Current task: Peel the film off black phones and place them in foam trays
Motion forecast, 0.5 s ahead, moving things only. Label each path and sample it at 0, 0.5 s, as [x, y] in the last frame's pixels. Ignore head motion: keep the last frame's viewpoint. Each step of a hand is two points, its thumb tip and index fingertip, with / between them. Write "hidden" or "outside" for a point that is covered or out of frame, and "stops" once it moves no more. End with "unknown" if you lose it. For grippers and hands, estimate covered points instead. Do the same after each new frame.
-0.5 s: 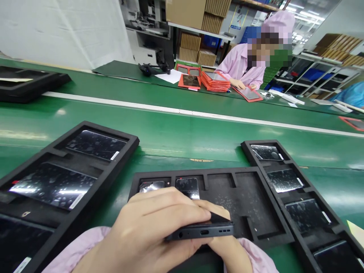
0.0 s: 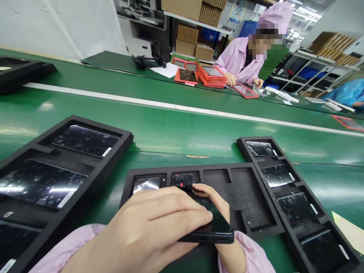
black phone: [199, 215] [208, 219]
left hand: [202, 237]/[212, 225] [212, 250]/[228, 238]
right hand: [199, 195]/[192, 188] [206, 185]/[196, 184]

